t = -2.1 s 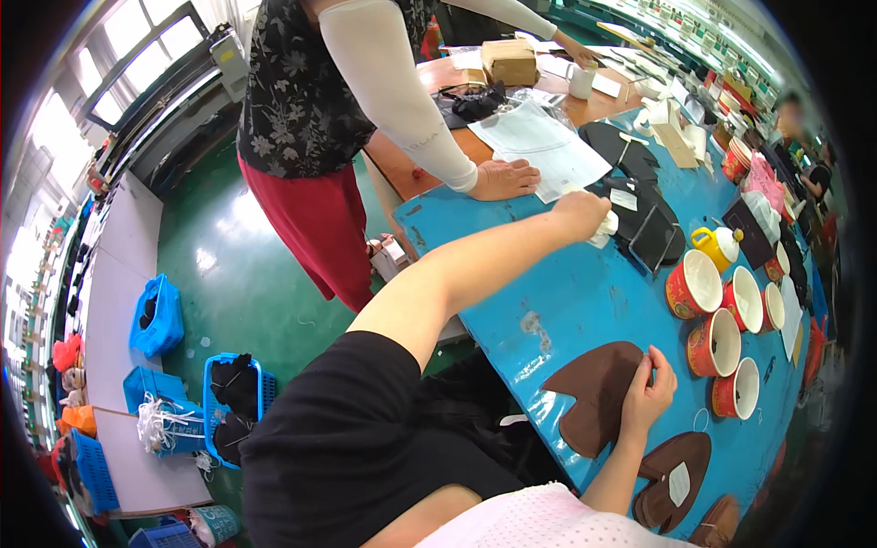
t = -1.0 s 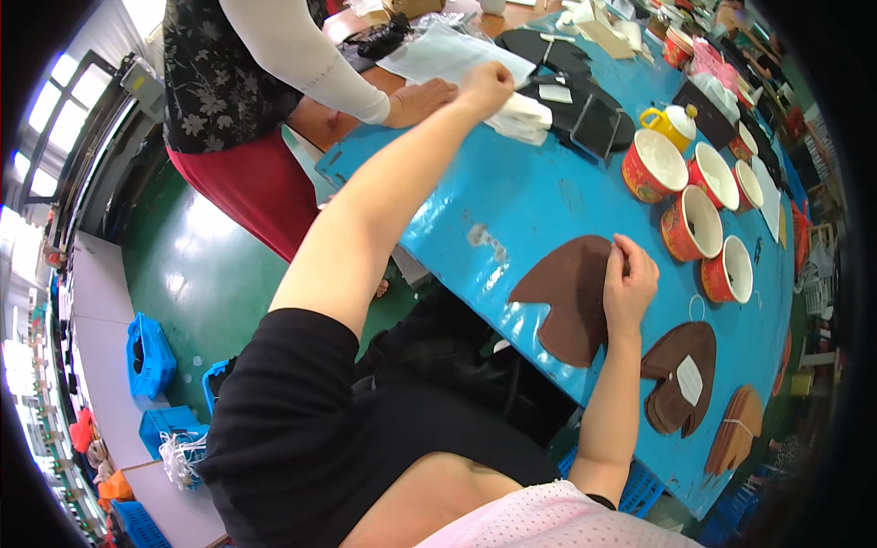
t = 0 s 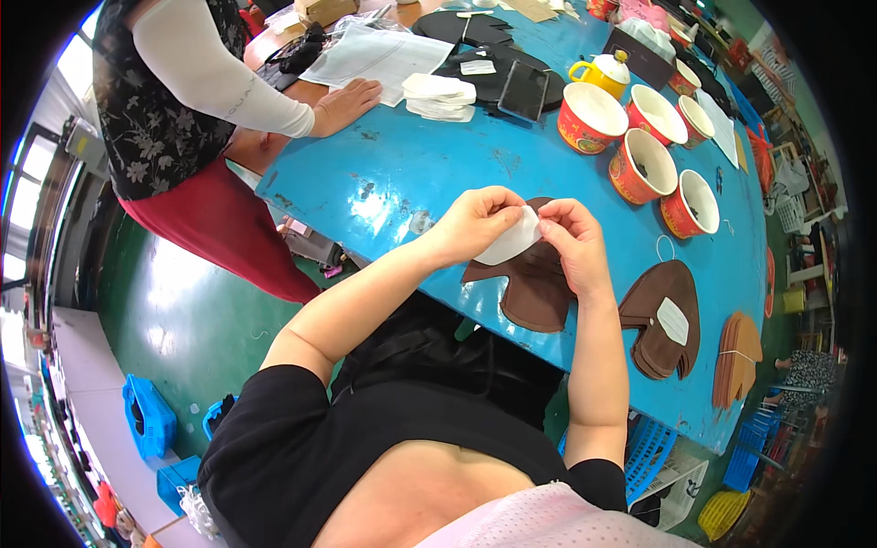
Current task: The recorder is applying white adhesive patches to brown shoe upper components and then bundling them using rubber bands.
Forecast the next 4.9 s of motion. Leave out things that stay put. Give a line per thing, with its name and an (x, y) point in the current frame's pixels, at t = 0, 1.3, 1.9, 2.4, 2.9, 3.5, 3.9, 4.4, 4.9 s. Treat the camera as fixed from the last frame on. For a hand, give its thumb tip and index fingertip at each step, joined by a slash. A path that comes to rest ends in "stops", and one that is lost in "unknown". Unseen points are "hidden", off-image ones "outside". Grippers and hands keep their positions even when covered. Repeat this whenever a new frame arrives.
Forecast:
white adhesive patch: (510, 237) (526, 207) (528, 212) (528, 204) (559, 190) (597, 247) (574, 295) (551, 278) (550, 262)
white backing paper: (510, 237) (532, 213) (531, 214) (529, 208) (487, 165) (434, 177) stops
left hand: (521, 214)/(525, 213) (533, 214)/(535, 201) (523, 196)/(528, 205) (514, 192)/(521, 195) (449, 154)/(455, 155) (552, 263)/(590, 238) (553, 291)/(569, 292) (534, 269)/(523, 265) (531, 243)/(516, 238)
right hand: (545, 224)/(545, 211) (543, 200)/(551, 195) (545, 201)/(553, 193) (544, 208)/(544, 202) (601, 202)/(597, 201) (631, 261)/(610, 249) (619, 319)/(601, 302) (574, 278)/(578, 280) (576, 259)/(581, 262)

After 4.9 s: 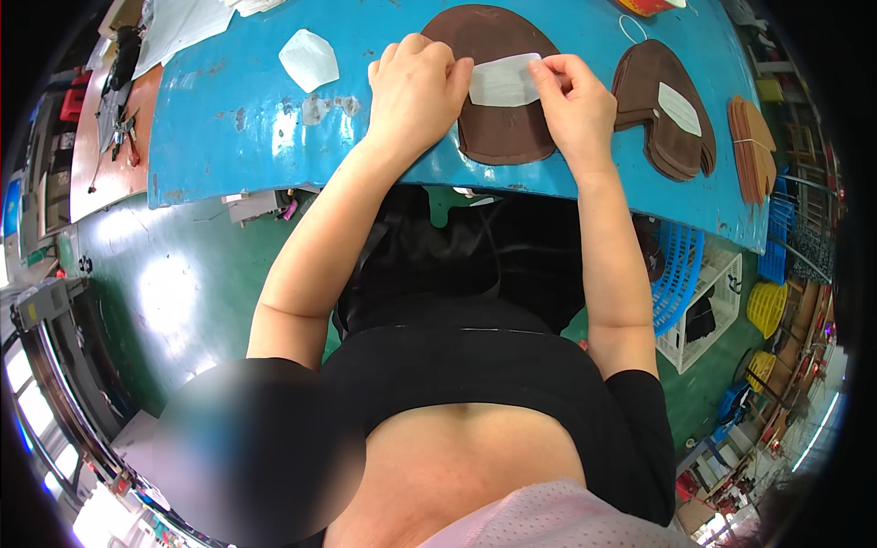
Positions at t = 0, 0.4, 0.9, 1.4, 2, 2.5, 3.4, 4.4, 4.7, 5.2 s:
white backing paper: (308, 60) (308, 60) (308, 60) (308, 60) (308, 60) (308, 60) (308, 60) (499, 112) (483, 135) (306, 47)
left hand: (468, 69)/(447, 71) (477, 65)/(468, 69) (470, 64)/(451, 68) (493, 94)/(490, 44) (487, 171)/(491, 82) (435, 140)/(402, 72) (419, 140)/(410, 84) (434, 66)/(448, 73) (432, 99)/(446, 103) (265, 51)/(267, 42)
right hand: (534, 66)/(541, 68) (538, 55)/(539, 57) (529, 64)/(535, 65) (530, 73)/(544, 39) (489, 153)/(519, 76) (524, 79)/(564, 68) (533, 83)/(572, 53) (541, 62)/(513, 43) (534, 142)/(528, 125) (528, 92)/(557, 72)

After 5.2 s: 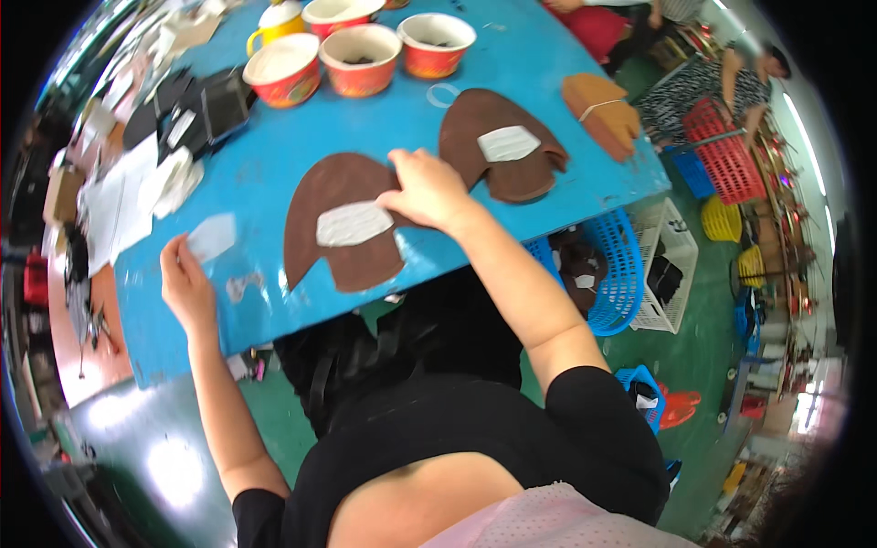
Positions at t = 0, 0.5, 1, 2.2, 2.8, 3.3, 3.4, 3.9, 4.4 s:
white adhesive patch: (354, 223) (354, 223) (354, 223) (354, 223) hidden hidden hidden (333, 222) hidden
single brown shoe upper: (345, 216) (345, 216) (345, 216) (345, 216) hidden hidden hidden (335, 204) (351, 149)
stack of brown shoe uppers: (500, 141) (500, 141) (495, 142) (450, 87) (355, 206) (358, 205) (361, 205) (540, 159) (469, 166)
left hand: (184, 247)/(183, 238) (190, 237)/(187, 227) (283, 188)/(266, 154) (366, 64)/(363, 54) (303, 208)/(293, 195) (310, 224)/(291, 195) (311, 223)/(296, 188) (418, 230)/(400, 202) (328, 144)/(339, 133)
right hand: (385, 201)/(401, 170) (514, 114)/(533, 94) (518, 121)/(536, 120) (522, 65)/(502, 44) (391, 162)/(393, 150) (393, 177)/(395, 165) (408, 179)/(396, 160) (603, 175)/(590, 136) (514, 177)/(472, 156)

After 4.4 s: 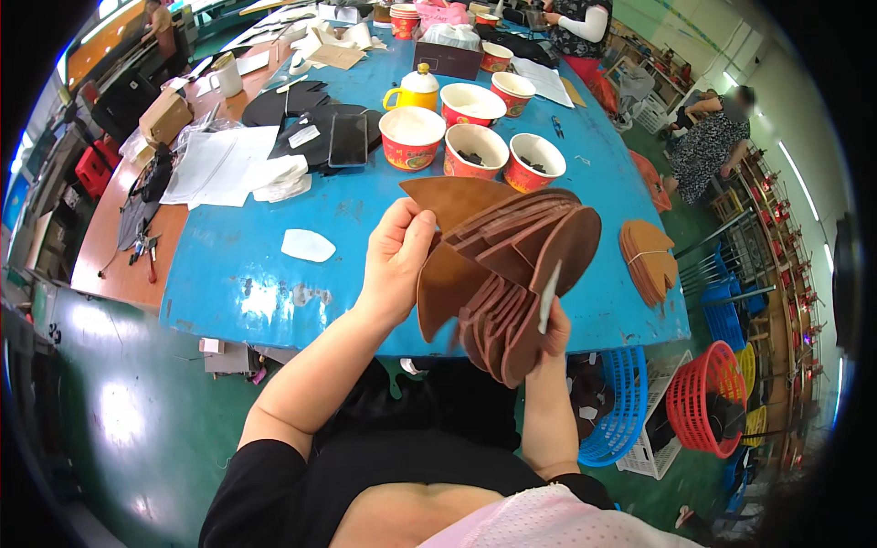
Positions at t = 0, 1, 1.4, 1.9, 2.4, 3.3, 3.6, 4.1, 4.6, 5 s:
single brown shoe upper: (445, 233) (463, 244) (470, 248) (466, 260) hidden hidden hidden hidden hidden hidden
stack of brown shoe uppers: (523, 278) (457, 277) (443, 300) (429, 304) (450, 274) (448, 243) (451, 226) (426, 304) (430, 303) (429, 293)
left hand: (433, 223)/(444, 218) (352, 247)/(389, 236) (378, 327)/(398, 279) (387, 362)/(411, 312) (399, 311)/(401, 310) (422, 255)/(404, 201) (424, 228)/(403, 201) (404, 284)/(388, 271) (411, 290)/(408, 255) (409, 279)/(410, 243)
right hand: (555, 297)/(527, 271) (516, 287)/(507, 253) (497, 314)/(494, 282) (490, 318)/(487, 284) (498, 296)/(519, 237) (488, 254)/(494, 225) (491, 241)/(502, 210) (464, 287)/(465, 270) (492, 269)/(472, 253) (487, 246)/(467, 249)

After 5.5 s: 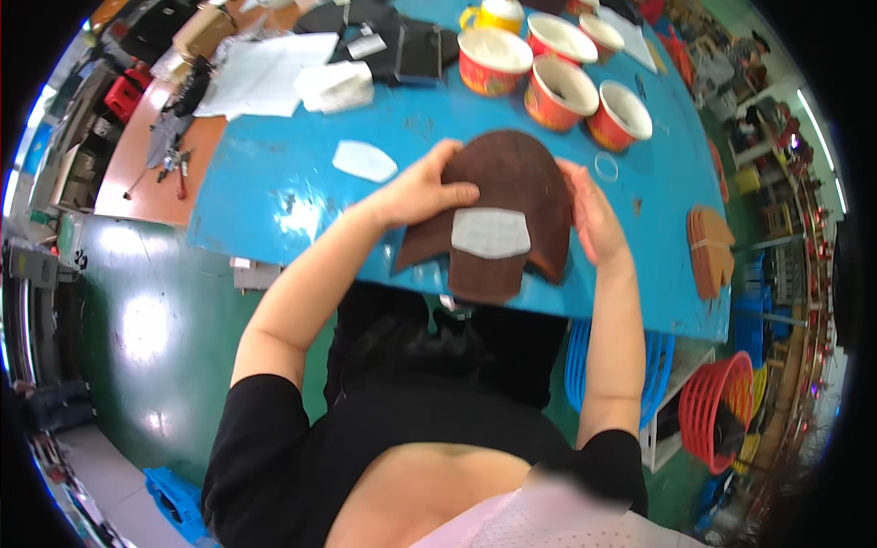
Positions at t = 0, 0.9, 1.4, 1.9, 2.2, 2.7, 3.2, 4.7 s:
stack of brown shoe uppers: (493, 215) (495, 219) (504, 230) (560, 252) (575, 258) (529, 215) (510, 215) (534, 212)
white rubber band: (659, 130) (659, 130) (659, 130) (659, 130) (659, 130) (659, 130) (650, 126) (519, 151)
left hand: (478, 194)/(473, 154) (485, 181)/(464, 159) (474, 184)/(468, 178) (500, 205)/(504, 163) (532, 197)/(537, 168) (490, 181)/(489, 149) (479, 199)/(468, 162) (502, 159)/(509, 154)
right hand: (567, 176)/(545, 171) (528, 168)/(540, 175) (584, 168)/(592, 172) (546, 156)/(538, 150) (582, 177)/(568, 160) (667, 189)/(671, 184) (652, 130)/(656, 131) (514, 159)/(519, 152)

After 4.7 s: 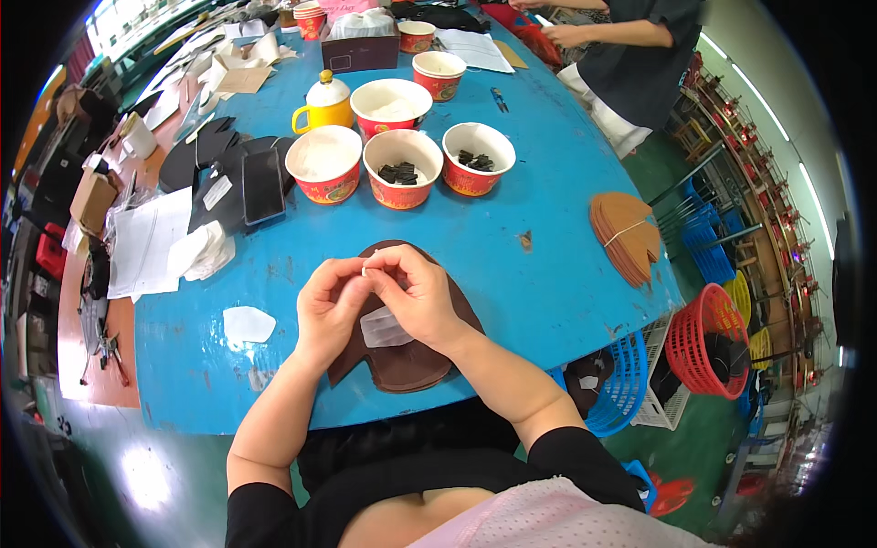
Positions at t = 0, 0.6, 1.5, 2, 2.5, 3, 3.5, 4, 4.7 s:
stack of brown shoe uppers: (400, 336) (400, 336) (400, 336) (400, 336) (400, 336) (400, 336) (400, 336) (400, 336) (388, 314)
white rubber band: (366, 269) (368, 262) (365, 268) (365, 275) (375, 276) (371, 280) (375, 346) (487, 397) (409, 245)
left hand: (358, 277)/(364, 267) (374, 287)/(374, 266) (366, 283)/(360, 278) (373, 292)/(363, 257) (371, 290)/(374, 266) (368, 281)/(373, 276) (351, 322)/(352, 327) (386, 336)/(374, 276) (357, 302)/(328, 276)
right hand: (366, 275)/(370, 265) (377, 273)/(383, 261) (384, 268)/(380, 254) (373, 273)/(367, 262) (383, 265)/(374, 252) (383, 266)/(371, 250) (372, 325)/(367, 347) (477, 428)/(445, 360) (394, 267)/(408, 230)

